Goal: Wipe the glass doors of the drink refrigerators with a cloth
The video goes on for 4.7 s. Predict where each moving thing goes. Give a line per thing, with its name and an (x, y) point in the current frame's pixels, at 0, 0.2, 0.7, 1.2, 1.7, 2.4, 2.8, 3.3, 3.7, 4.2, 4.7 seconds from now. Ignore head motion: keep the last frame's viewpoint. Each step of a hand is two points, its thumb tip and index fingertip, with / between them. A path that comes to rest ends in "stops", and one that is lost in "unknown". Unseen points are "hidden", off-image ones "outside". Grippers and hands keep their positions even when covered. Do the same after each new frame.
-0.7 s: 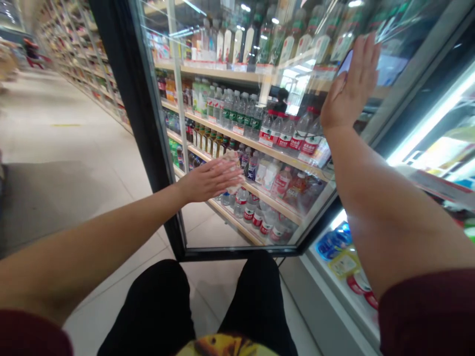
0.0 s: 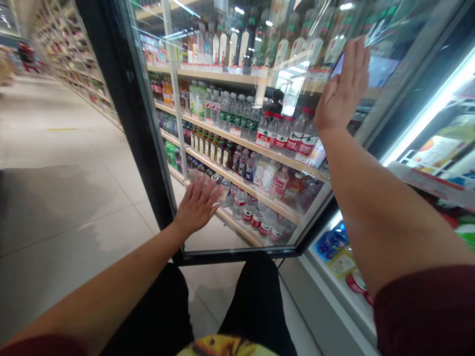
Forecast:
beige patterned cloth: (208, 188) (210, 183) (239, 187) (223, 75) (235, 34) (193, 25) (230, 146) (239, 60) (245, 8) outside (309, 1)
left hand: (217, 206)/(222, 180) (213, 203)/(226, 182) (235, 200)/(247, 190) (237, 132)/(252, 101) (240, 65)/(250, 15) (202, 75)/(203, 20) (222, 160)/(240, 146) (256, 117)/(265, 83) (251, 39)/outside outside (243, 59)/outside
right hand: (336, 85)/(350, 46) (336, 85)/(348, 47) (339, 83)/(353, 46) (340, 80)/(350, 45) (341, 81)/(351, 45) (340, 83)/(348, 46) (338, 84)/(348, 47) (339, 82)/(350, 47) (337, 85)/(350, 48) (285, 52)/outside (292, 56)/(287, 22)

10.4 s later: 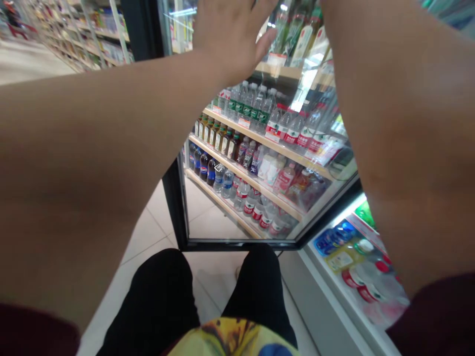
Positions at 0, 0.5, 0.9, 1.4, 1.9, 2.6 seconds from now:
beige patterned cloth: hidden hidden hidden (294, 129) (356, 43) (438, 36)
left hand: (269, 41)/outside (273, 37)/outside (274, 37)/outside (278, 32)/outside (277, 34)/outside (271, 41)/outside

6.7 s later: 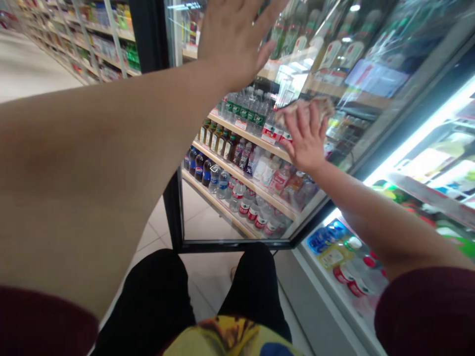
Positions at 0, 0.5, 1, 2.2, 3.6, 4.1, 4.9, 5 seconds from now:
beige patterned cloth: (306, 113) (401, 24) (314, 91) outside hidden (258, 123) (354, 126) (348, 127)
left hand: (277, 45)/outside (276, 40)/outside (271, 50)/outside (232, 144)/(230, 116) stops
right hand: (287, 129)/(294, 105) outside (290, 115)/(296, 90) (228, 39)/outside outside (248, 141)/(237, 122) (333, 133)/(346, 118) (328, 138)/(340, 121)

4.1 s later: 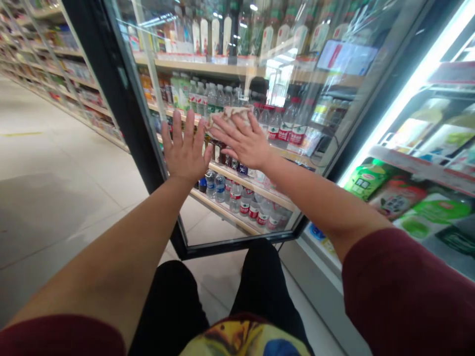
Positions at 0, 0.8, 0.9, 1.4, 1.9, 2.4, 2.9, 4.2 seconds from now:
beige patterned cloth: (232, 123) (330, 109) (324, 112) (338, 149) (239, 130) (227, 142) (229, 142) (226, 99)
left hand: (212, 147)/(203, 119) (211, 148)/(203, 119) (210, 148)/(203, 119) (210, 149)/(203, 119) (220, 149)/(208, 121) (235, 162)/(243, 142) (248, 164)/(248, 142) (235, 137)/(238, 111)
right hand: (224, 142)/(212, 124) (311, 120)/(321, 102) (307, 125)/(317, 106) (326, 138)/(334, 134) (233, 144)/(230, 124) (296, 142)/(303, 124) (294, 147)/(299, 130) (285, 102)/(286, 74)

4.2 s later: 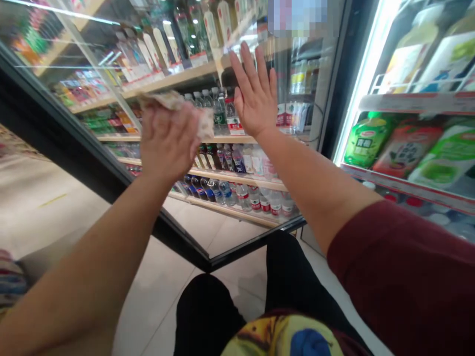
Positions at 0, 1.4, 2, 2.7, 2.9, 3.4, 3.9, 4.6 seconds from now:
beige patterned cloth: (177, 114) (124, 141) (127, 156) (200, 168) (161, 111) (116, 46) (127, 34) (115, 76)
left hand: (203, 148)/(197, 120) (176, 165)/(146, 137) (173, 175)/(143, 151) (208, 177)/(206, 156) (190, 145)/(182, 116) (170, 108)/(158, 65) (170, 105)/(168, 63) (146, 119)/(134, 72)

